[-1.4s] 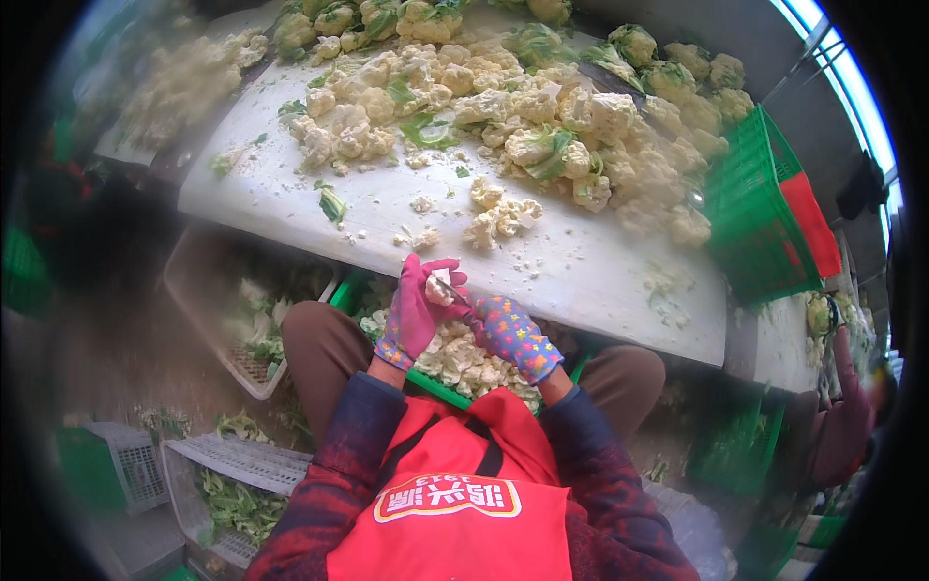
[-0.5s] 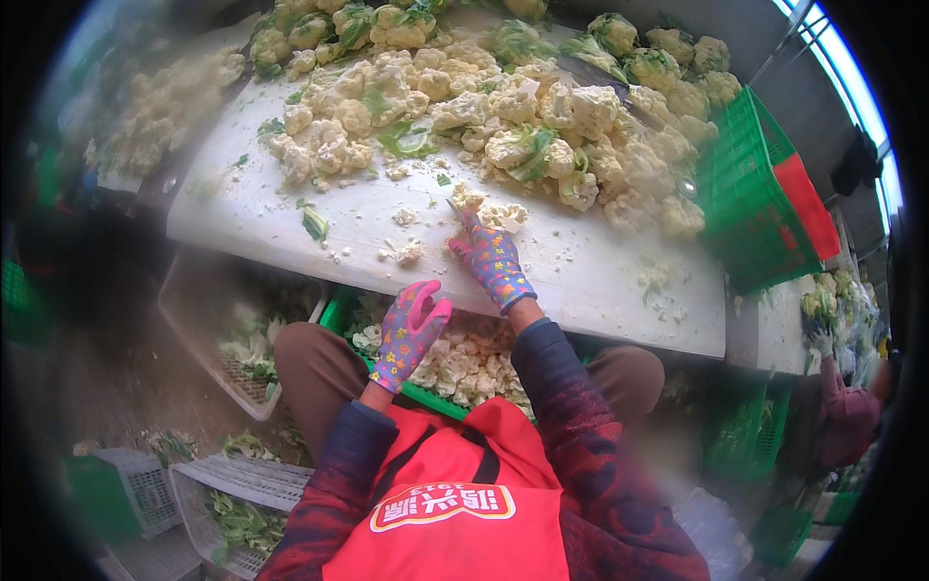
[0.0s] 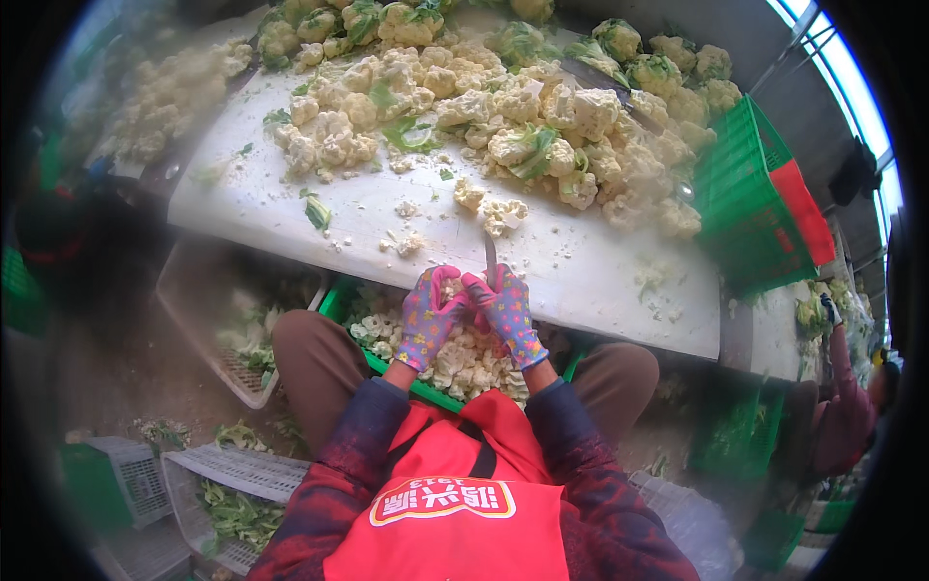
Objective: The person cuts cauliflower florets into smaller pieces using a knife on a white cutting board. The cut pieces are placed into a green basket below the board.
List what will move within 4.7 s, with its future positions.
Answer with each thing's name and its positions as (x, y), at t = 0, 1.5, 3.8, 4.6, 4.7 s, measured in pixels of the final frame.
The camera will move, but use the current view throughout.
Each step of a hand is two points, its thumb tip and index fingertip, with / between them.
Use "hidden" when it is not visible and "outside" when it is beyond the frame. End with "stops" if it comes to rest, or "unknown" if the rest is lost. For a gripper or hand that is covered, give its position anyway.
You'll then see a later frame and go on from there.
small knife: (491, 257) (510, 241) (530, 273) (439, 255) (444, 236)
small round cauliflower floret: (467, 193) (467, 193) (467, 193) (359, 167) (370, 177)
left hand: (461, 288)/(445, 273) (483, 260)/(478, 249) (421, 244)/(420, 214) (355, 190)/(363, 184) (361, 201)/(371, 193)
right hand: (467, 278)/(478, 287) (515, 251)/(525, 270) (533, 297)/(528, 288) (449, 253)/(449, 245) (449, 252)/(448, 245)

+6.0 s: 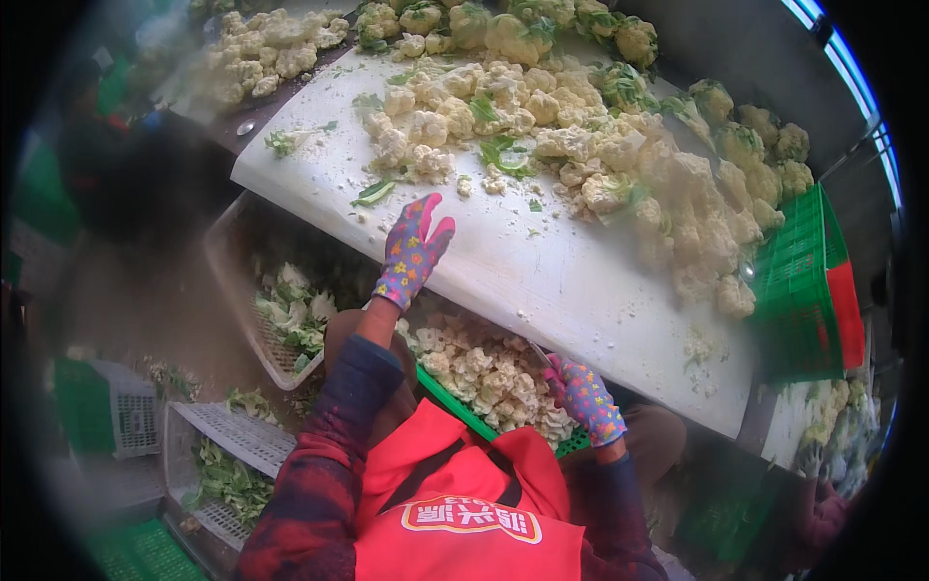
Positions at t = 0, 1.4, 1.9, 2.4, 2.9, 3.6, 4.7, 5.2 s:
small knife: (540, 353) (520, 272) (521, 277) hidden hidden (544, 308) hidden (559, 281)
cauliflower floret: (428, 164) (513, 255) (496, 268) (490, 274) hidden hidden hidden hidden
cauliflower floret: (392, 148) (392, 148) (392, 148) (392, 148) (392, 148) (432, 153) (525, 277) (509, 283)
left hand: (453, 227)/(437, 196) (515, 264)/(493, 237) (498, 277)/(490, 244) (499, 275)/(491, 255) (518, 328)/(523, 313) (439, 174)/(430, 145) (526, 289)/(514, 258) (503, 276)/(501, 263)
right hand: (546, 373)/(546, 363) (523, 288)/(527, 291) (524, 301)/(526, 306) (490, 307)/(495, 309) (571, 224)/(576, 235) (555, 325)/(553, 322) (534, 312)/(535, 309) (554, 301)/(549, 308)

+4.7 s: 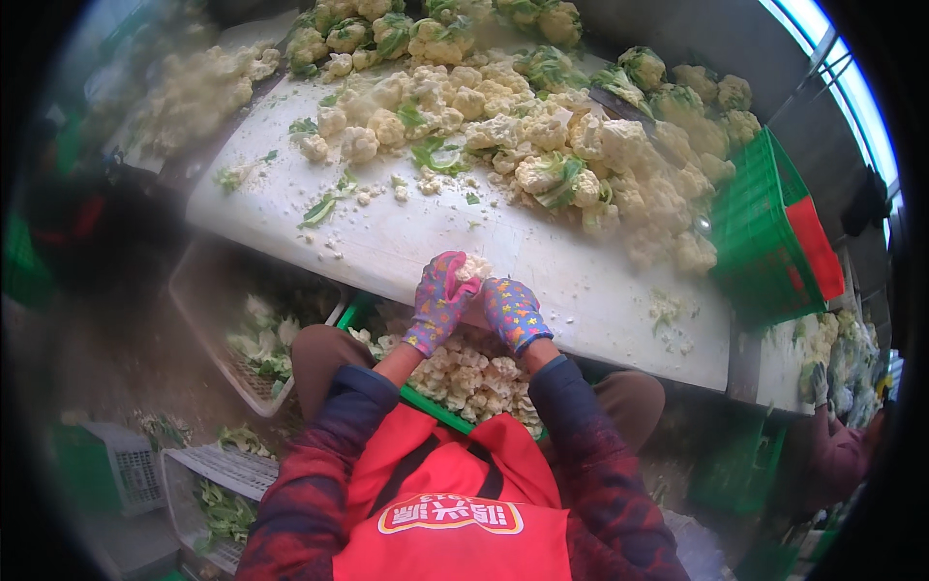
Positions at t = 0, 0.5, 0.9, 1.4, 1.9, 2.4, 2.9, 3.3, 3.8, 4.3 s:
small knife: hidden (507, 267) (470, 283) (456, 284) (465, 283) (486, 270) (484, 296) (482, 318) (524, 273) (558, 237)
cauliflower floret: (472, 269) (457, 277) (462, 278) (451, 277) (458, 280) (460, 298) (459, 299) hidden hidden hidden
left hand: (475, 280)/(458, 253) (450, 271)/(447, 259) (454, 287)/(447, 262) (443, 277)/(441, 255) (451, 284)/(440, 261) (440, 284)/(456, 275) (449, 290)/(447, 282) (455, 316)/(464, 299) (436, 248)/(426, 228) (412, 256)/(415, 238)
right hand: (488, 302)/(489, 299) (504, 287)/(502, 295) (470, 306)/(477, 303) (468, 310)/(473, 309) (462, 304)/(469, 301) (475, 296)/(482, 277) (455, 329)/(463, 319) (489, 333)/(487, 355) (524, 301)/(522, 297) (558, 273)/(558, 257)

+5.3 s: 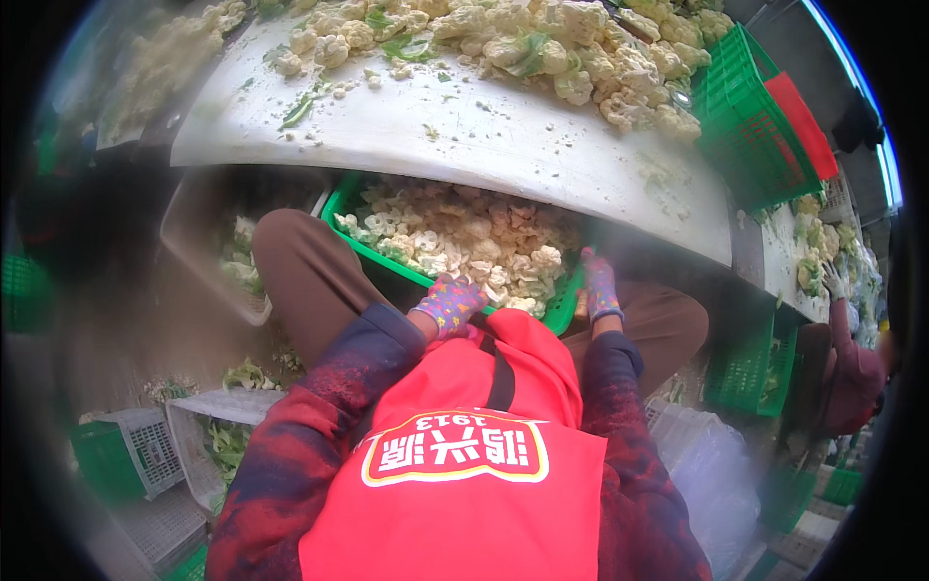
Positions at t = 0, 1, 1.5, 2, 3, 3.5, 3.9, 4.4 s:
small knife: hidden hidden (504, 242) (497, 247) (492, 221) (502, 204) (453, 128) (448, 125)
round cauliflower floret: (331, 51) (331, 51) (331, 51) (331, 51) (331, 51) (352, 57) (425, 115) (422, 112)
left hand: (478, 319)/(479, 300) (486, 314)/(481, 310) (405, 84)/(374, 66) (411, 76)/(399, 75) (272, 164)/(256, 153) (355, 73)/(340, 50) (435, 135)/(412, 99) (432, 128)/(408, 97)
right hand: (585, 250)/(585, 255) (592, 275)/(597, 288) (512, 259)/(507, 260) (505, 264)/(503, 266) (499, 241)/(491, 242) (504, 222)/(499, 227) (470, 148)/(474, 148) (450, 143)/(451, 141)

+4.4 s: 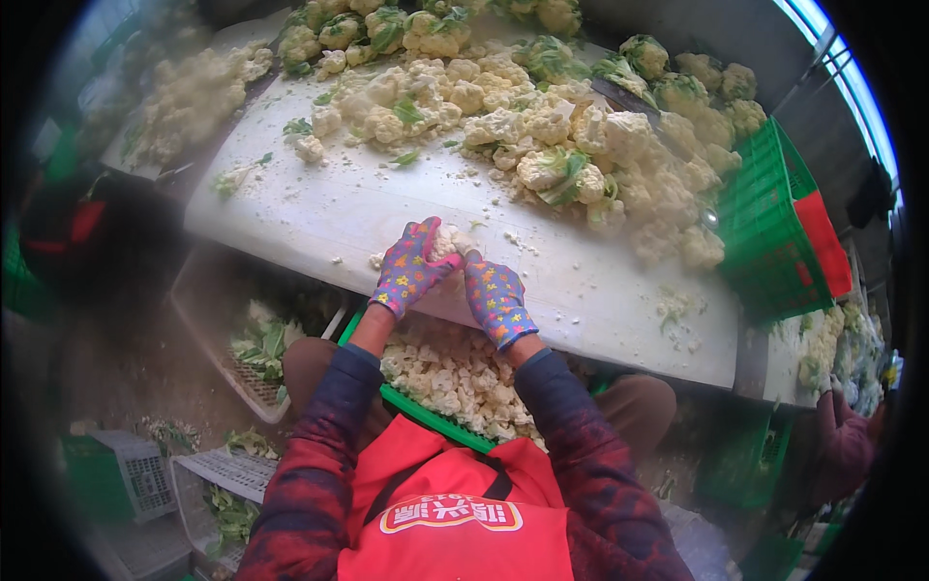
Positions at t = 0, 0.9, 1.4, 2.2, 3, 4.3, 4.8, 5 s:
small knife: (474, 257) (466, 249) (453, 273) (445, 270) (481, 255) hidden hidden (506, 279)
round cauliflower floret: (449, 244) (443, 257) (436, 266) (431, 264) (427, 272) (435, 310) hidden hidden
left hand: (457, 260)/(434, 218) (458, 271)/(427, 235) (449, 280)/(420, 251) (433, 272)/(418, 257) (432, 282)/(416, 263) (431, 317)/(435, 286) (452, 275)/(442, 249) (465, 279)/(458, 267)
right hand: (474, 275)/(475, 270) (470, 265)/(469, 278) (468, 292)/(471, 292) (464, 296)/(470, 295) (475, 282)/(470, 290) (441, 344)/(443, 350) (485, 288)/(486, 290) (516, 298)/(521, 304)

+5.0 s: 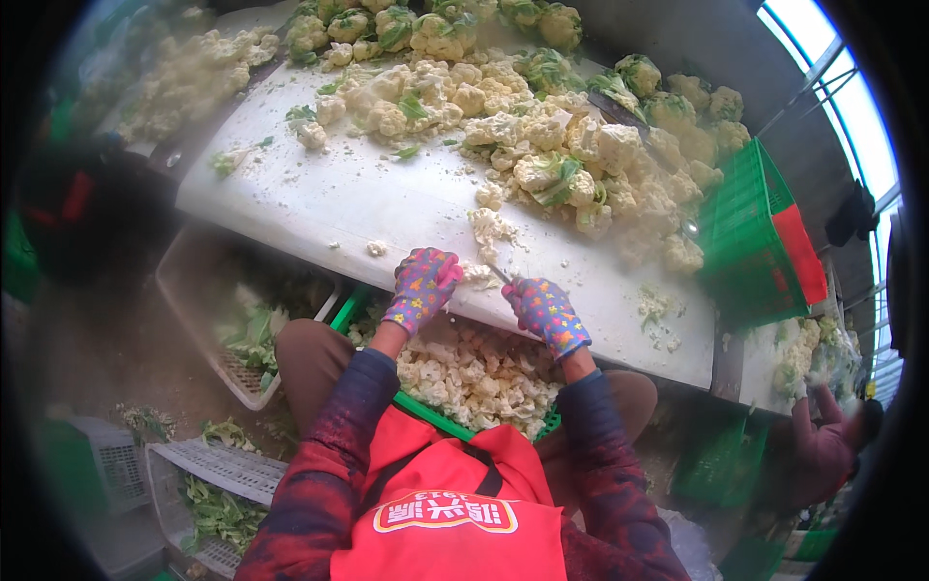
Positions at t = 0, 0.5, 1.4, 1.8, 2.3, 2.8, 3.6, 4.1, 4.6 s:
small knife: (498, 273) (493, 227) (532, 236) (488, 258) (508, 163) (382, 108) (366, 222) (367, 197) (361, 185)
large cauliflower floret: (386, 121) (386, 121) (386, 121) (386, 121) (386, 121) (377, 117) (354, 209) (344, 201) (338, 208)
left hand: (458, 271)/(451, 260) (455, 249)/(451, 227) (491, 290)/(481, 260) (467, 291)/(454, 270) (469, 263)/(478, 237) (297, 241)/(291, 220) (336, 199)/(340, 201) (328, 191)/(332, 190) (324, 207)/(336, 197)
right hand: (507, 291)/(511, 298) (507, 251)/(510, 252) (526, 272)/(531, 250) (495, 292)/(503, 277) (495, 190)/(496, 181) (376, 132)/(396, 116) (386, 233)/(391, 226) (367, 227)/(365, 223) (375, 204)/(378, 198)

